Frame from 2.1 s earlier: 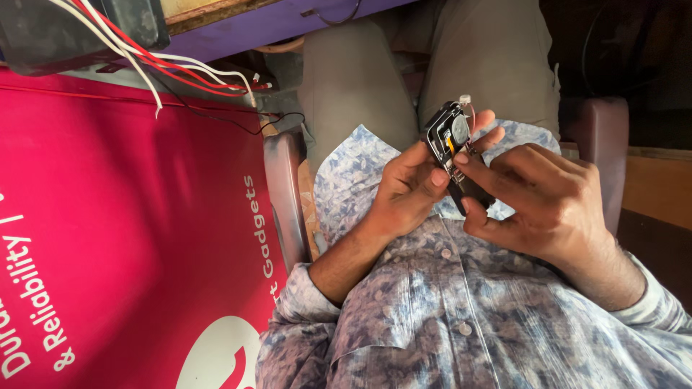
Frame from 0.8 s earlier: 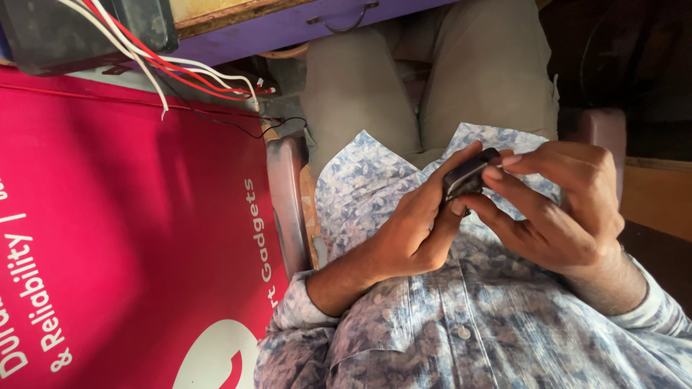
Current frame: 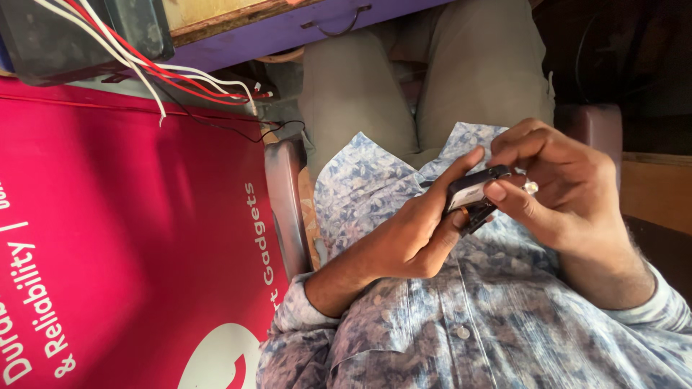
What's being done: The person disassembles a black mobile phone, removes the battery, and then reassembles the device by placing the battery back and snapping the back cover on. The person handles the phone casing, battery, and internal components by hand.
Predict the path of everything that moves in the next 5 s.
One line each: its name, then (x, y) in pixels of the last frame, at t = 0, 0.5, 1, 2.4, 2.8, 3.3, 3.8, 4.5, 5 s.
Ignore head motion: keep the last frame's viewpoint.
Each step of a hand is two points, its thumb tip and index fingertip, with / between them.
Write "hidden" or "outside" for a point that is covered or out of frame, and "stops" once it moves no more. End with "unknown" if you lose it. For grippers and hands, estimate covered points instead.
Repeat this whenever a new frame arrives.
left hand: (461, 218)/(472, 153) (461, 224)/(471, 151) (450, 232)/(468, 158) (458, 211)/(472, 150) (462, 213)/(478, 159) (451, 194)/(478, 155) (423, 178)/(446, 141) (405, 180)/(456, 133) (457, 208)/(450, 138)
right hand: (495, 187)/(497, 166) (488, 189)/(493, 182) (493, 190)/(494, 179) (514, 193)/(492, 170) (502, 186)/(495, 171) (492, 183)/(488, 172) (468, 240)/(465, 201) (475, 190)/(485, 165) (480, 184)/(489, 165)

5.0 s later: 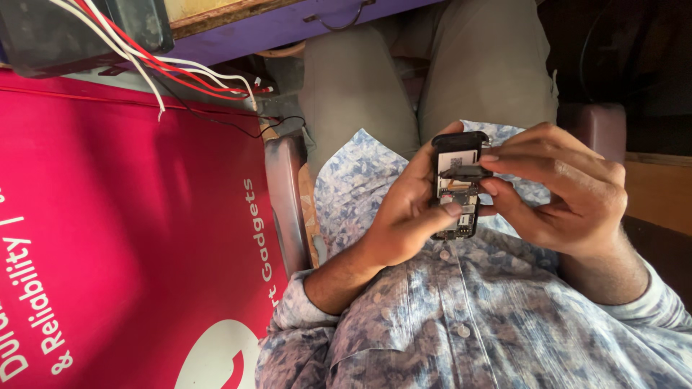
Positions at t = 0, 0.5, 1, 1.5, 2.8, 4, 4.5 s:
left hand: (461, 201)/(454, 131) (462, 204)/(471, 133) (456, 204)/(463, 137) (444, 175)/(469, 139) (435, 175)/(463, 136) (463, 190)/(470, 140) (473, 193)/(471, 139)
right hand: (484, 178)/(495, 158) (489, 169)/(493, 144) (482, 169)/(496, 149) (503, 176)/(508, 148) (506, 168)/(506, 148) (498, 171)/(503, 157) (487, 166)/(492, 155)

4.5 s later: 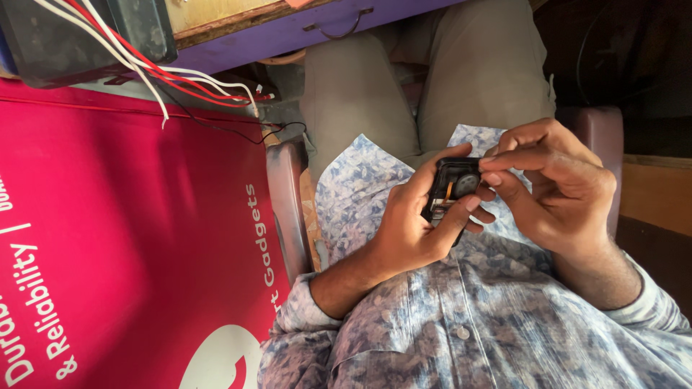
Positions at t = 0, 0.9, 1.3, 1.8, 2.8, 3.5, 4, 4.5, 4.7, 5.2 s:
left hand: (472, 199)/(470, 146) (475, 208)/(479, 162) (469, 199)/(476, 159) (442, 174)/(467, 159) (416, 182)/(434, 154) (446, 195)/(437, 159) (430, 173)/(429, 151) (422, 181)/(419, 158) (411, 199)/(457, 181) (464, 211)/(480, 174)
right hand: (486, 173)/(490, 162) (490, 178)/(495, 153) (499, 176)/(489, 157) (477, 174)/(476, 146) (460, 208)/(469, 191) (469, 207)/(464, 183) (454, 207)/(455, 187) (482, 191)/(488, 155) (500, 195)/(509, 157) (492, 208)/(485, 184)

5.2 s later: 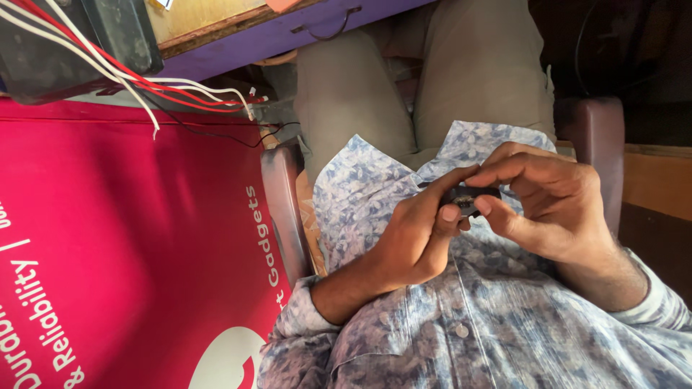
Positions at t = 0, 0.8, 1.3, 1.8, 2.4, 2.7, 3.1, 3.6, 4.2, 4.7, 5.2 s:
left hand: (454, 208)/(470, 169) (463, 203)/(464, 164) (429, 186)/(437, 159) (440, 181)/(428, 156) (430, 176)/(421, 155) (437, 185)/(423, 161) (450, 192)/(424, 164) (443, 194)/(425, 160) (444, 194)/(419, 181) (435, 186)/(430, 163) (418, 180)/(427, 166)
right hand: (484, 203)/(476, 179) (479, 199)/(476, 165) (478, 199)/(473, 156) (455, 197)/(460, 185) (473, 200)/(461, 173) (478, 200)/(467, 175) (469, 197)/(471, 181) (471, 201)/(476, 179) (475, 193)/(479, 177) (477, 189)/(472, 182) (503, 204)/(484, 175)

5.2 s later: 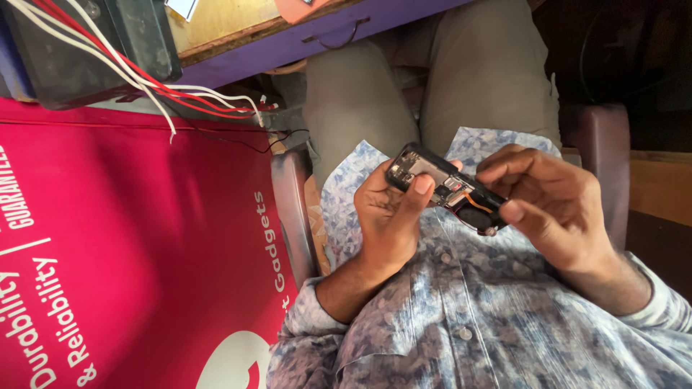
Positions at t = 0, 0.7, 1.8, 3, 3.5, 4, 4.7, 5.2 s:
left hand: (423, 182)/(431, 169) (470, 214)/(470, 182) (455, 196)/(462, 184) (474, 245)/(454, 247) (467, 207)/(464, 177) (467, 202)/(454, 182) (444, 185)/(446, 168) (428, 160)/(434, 141)
right hand: (506, 205)/(487, 178) (504, 196)/(502, 172) (488, 202)/(495, 153) (514, 257)/(581, 191) (522, 172)/(498, 139) (486, 195)/(483, 183) (478, 185)/(474, 168) (448, 165)/(445, 153)

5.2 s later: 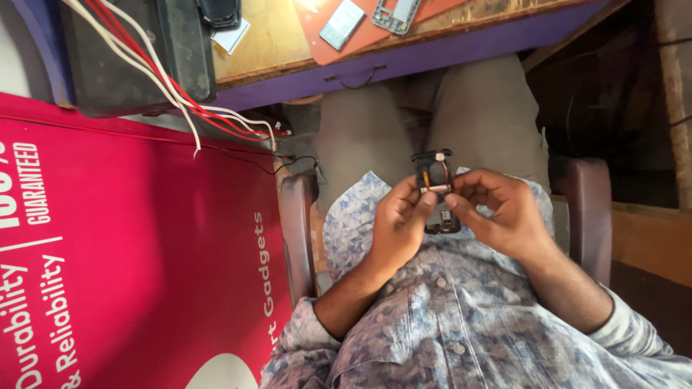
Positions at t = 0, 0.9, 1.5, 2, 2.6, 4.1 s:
small flat phone cover plate: (342, 24) (337, 20) (471, 199) (464, 206) (456, 219) (512, 238)
left hand: (434, 193)/(440, 176) (377, 172)/(385, 146) (416, 198)/(428, 162) (437, 214)/(452, 176) (444, 234)/(457, 176) (448, 236)/(456, 214)
right hand: (451, 199)/(449, 188) (343, 33)/outside (481, 206)/(462, 194) (471, 212)/(475, 177) (473, 228)/(475, 203) (469, 246)/(472, 234)

